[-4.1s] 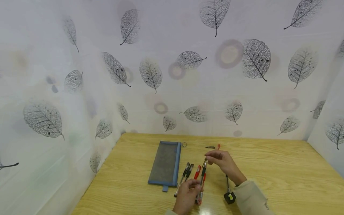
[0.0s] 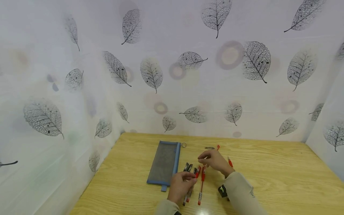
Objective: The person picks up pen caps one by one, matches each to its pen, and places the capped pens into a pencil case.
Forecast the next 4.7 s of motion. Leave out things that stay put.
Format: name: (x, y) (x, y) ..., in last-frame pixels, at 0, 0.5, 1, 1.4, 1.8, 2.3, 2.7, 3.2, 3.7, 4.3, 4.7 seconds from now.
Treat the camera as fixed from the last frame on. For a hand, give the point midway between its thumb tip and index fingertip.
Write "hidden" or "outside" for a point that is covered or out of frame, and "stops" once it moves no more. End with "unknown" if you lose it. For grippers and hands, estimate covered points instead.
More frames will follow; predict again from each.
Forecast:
black gel pen: (228, 186) (228, 186) (228, 186) (229, 183) (228, 182) (227, 182) (227, 182) (226, 182) (218, 181) stops
left hand: (197, 178) (217, 178) (228, 181) (229, 182) (227, 183) (227, 183) (228, 183) (226, 181) (218, 180) (213, 183) (213, 183)
right hand: (198, 160) (223, 156) (239, 154) (243, 154) (244, 155) (244, 154) (241, 154) (230, 150) (219, 150) (212, 148) (211, 150)

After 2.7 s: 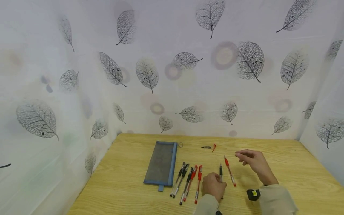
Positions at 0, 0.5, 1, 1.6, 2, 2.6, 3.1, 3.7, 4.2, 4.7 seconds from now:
black gel pen: (221, 180) (220, 180) (212, 180) (208, 181) (208, 181) (207, 182) (207, 182) (205, 181) stops
clear pen cap with black clip: (206, 147) (206, 147) (206, 147) (207, 147) (205, 147) (206, 148) (206, 148) (205, 149) (208, 152) (211, 154)
left hand: (224, 182) (222, 179) (214, 179) (209, 182) (209, 182) (209, 181) (208, 181) stops
right hand: (236, 153) (226, 149) (215, 149) (208, 148) (207, 149) (207, 151) (207, 152) (206, 152) (207, 153) (213, 155)

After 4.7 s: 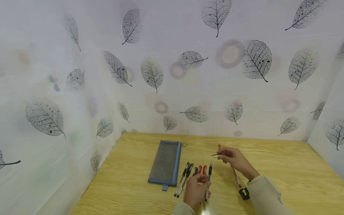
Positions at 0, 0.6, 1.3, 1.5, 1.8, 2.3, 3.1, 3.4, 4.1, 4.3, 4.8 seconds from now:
black gel pen: (209, 180) (211, 181) (211, 184) (210, 185) (210, 187) (212, 189) (212, 192) (210, 191) (211, 191) (210, 190) (205, 186)
clear pen cap with black clip: (216, 155) (215, 161) (214, 166) (213, 168) (213, 169) (214, 170) (214, 173) (213, 173) (214, 172) (213, 171) (210, 169)
left hand: (210, 181) (212, 182) (214, 183) (213, 185) (213, 187) (216, 189) (216, 190) (214, 188) (215, 188) (214, 186) (209, 182)
right hand: (218, 155) (217, 157) (214, 162) (214, 163) (214, 164) (214, 166) (214, 169) (213, 169) (214, 169) (214, 167) (210, 164)

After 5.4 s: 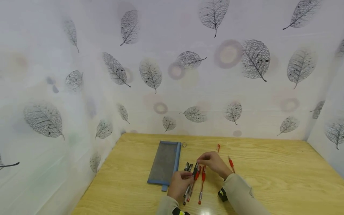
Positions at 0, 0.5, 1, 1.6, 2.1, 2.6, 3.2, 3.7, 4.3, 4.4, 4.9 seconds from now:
black gel pen: (191, 180) (189, 180) (189, 184) (193, 187) stops
left hand: (194, 177) (190, 178) (191, 175) (192, 174) (198, 169) (212, 162) (231, 167) (235, 168) (234, 172) (234, 173) (232, 170)
right hand: (197, 161) (194, 162) (193, 164) (195, 163) (204, 162) (232, 163) (252, 161) (259, 160) stops

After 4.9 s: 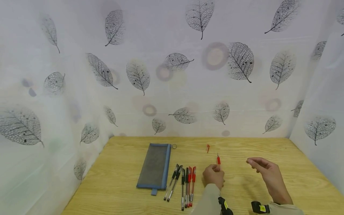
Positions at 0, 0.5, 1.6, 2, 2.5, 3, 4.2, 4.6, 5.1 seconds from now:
red gel pen: (220, 169) (219, 171) (198, 172) (195, 174) (194, 174) (193, 176) (195, 182) stops
clear pen cap with red clip: (208, 148) (208, 148) (208, 148) (208, 148) (209, 147) (210, 147) (210, 160) (207, 159) (204, 162)
left hand: (221, 169) (221, 168) (203, 170) (199, 174) (199, 174) (199, 175) (202, 180) stops
right hand: (247, 158) (244, 159) (213, 147) (208, 146) (209, 150) (211, 150) (210, 156) (207, 155) (204, 158)

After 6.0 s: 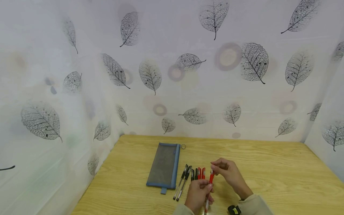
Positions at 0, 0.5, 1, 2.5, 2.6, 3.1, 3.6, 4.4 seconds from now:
left hand: (214, 186) (214, 189) (214, 186) (211, 183) (211, 183) (211, 181) (211, 181) (186, 164)

